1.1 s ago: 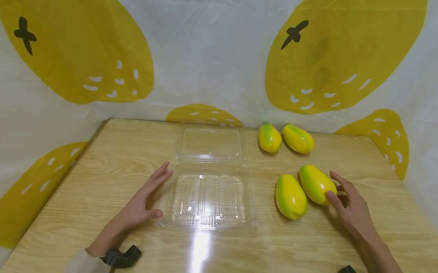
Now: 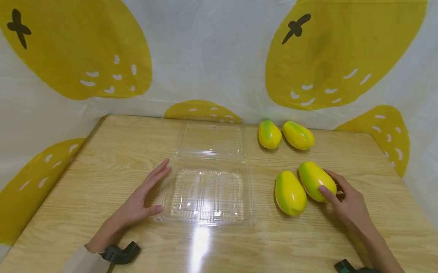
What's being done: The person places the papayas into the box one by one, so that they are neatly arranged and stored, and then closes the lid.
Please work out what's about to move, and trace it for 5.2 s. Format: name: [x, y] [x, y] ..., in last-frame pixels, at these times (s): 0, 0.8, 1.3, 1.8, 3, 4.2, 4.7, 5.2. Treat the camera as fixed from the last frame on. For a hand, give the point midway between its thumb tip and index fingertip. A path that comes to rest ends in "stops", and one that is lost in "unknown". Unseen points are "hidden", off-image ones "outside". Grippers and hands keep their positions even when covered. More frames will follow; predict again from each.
yellow-green papaya: [317, 181] [324, 177] [317, 166] [292, 160] [247, 155] [199, 154] [191, 160] [189, 167]
right hand: [328, 179] [336, 177] [332, 170] [306, 166] [259, 161] [208, 161] [200, 167] [198, 172]

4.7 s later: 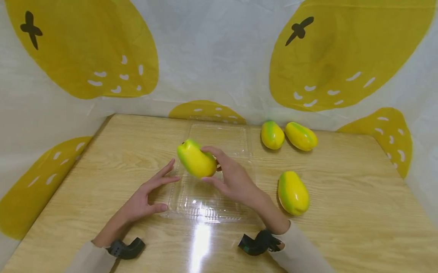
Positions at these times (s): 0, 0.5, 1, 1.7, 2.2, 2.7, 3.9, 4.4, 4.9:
yellow-green papaya: [196, 159] [194, 166] [194, 170] stops
right hand: [206, 165] [203, 171] [202, 173] [201, 175] [202, 174] [202, 173] [203, 171] [206, 168] [236, 159]

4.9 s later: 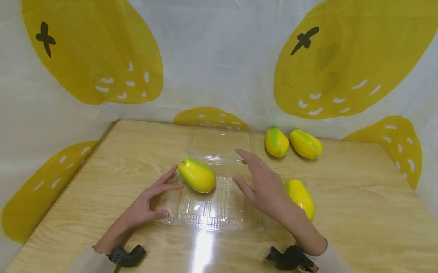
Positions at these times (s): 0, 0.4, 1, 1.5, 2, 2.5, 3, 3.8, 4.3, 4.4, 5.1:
yellow-green papaya: [300, 199] [300, 199] [300, 199] [300, 199] [300, 199] [294, 203] [292, 202] [290, 202] [289, 202] [289, 202] [291, 198]
right hand: [239, 165] [267, 164] [286, 170] [302, 175] [309, 187] [309, 197] [303, 199] [298, 204] [298, 207] [298, 207] [302, 205]

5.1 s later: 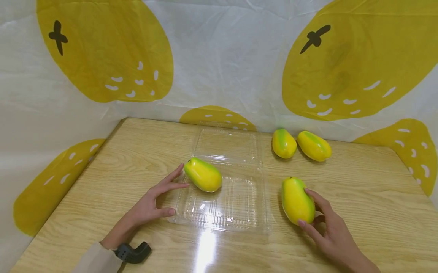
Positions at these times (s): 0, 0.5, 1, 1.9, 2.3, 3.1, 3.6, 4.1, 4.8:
yellow-green papaya: [298, 201] [300, 196] [300, 185] [279, 170] [264, 168] [243, 170] [241, 173] [239, 175] [238, 178]
right hand: [309, 208] [311, 204] [311, 191] [291, 177] [276, 177] [254, 177] [249, 181] [247, 183] [245, 186]

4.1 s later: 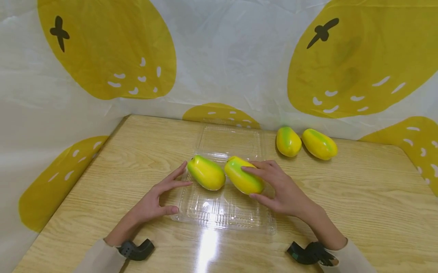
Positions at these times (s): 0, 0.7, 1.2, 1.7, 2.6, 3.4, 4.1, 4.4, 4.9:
right hand: [251, 183] [249, 186] [250, 185] [250, 186] [250, 184] [262, 173] [292, 159] [300, 154] [314, 147]

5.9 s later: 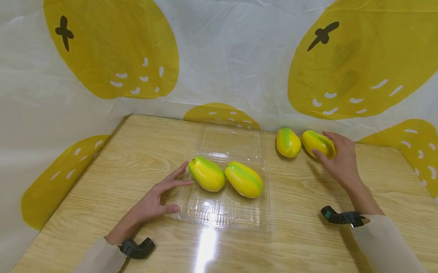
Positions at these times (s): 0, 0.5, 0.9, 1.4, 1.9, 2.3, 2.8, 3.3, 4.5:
yellow-green papaya: [318, 145] [318, 145] [318, 144] [317, 144] [319, 144] [320, 146] [324, 144] [322, 139] [295, 138]
right hand: [324, 143] [323, 143] [322, 144] [321, 144] [323, 144] [326, 145] [331, 143] [329, 139] [303, 142]

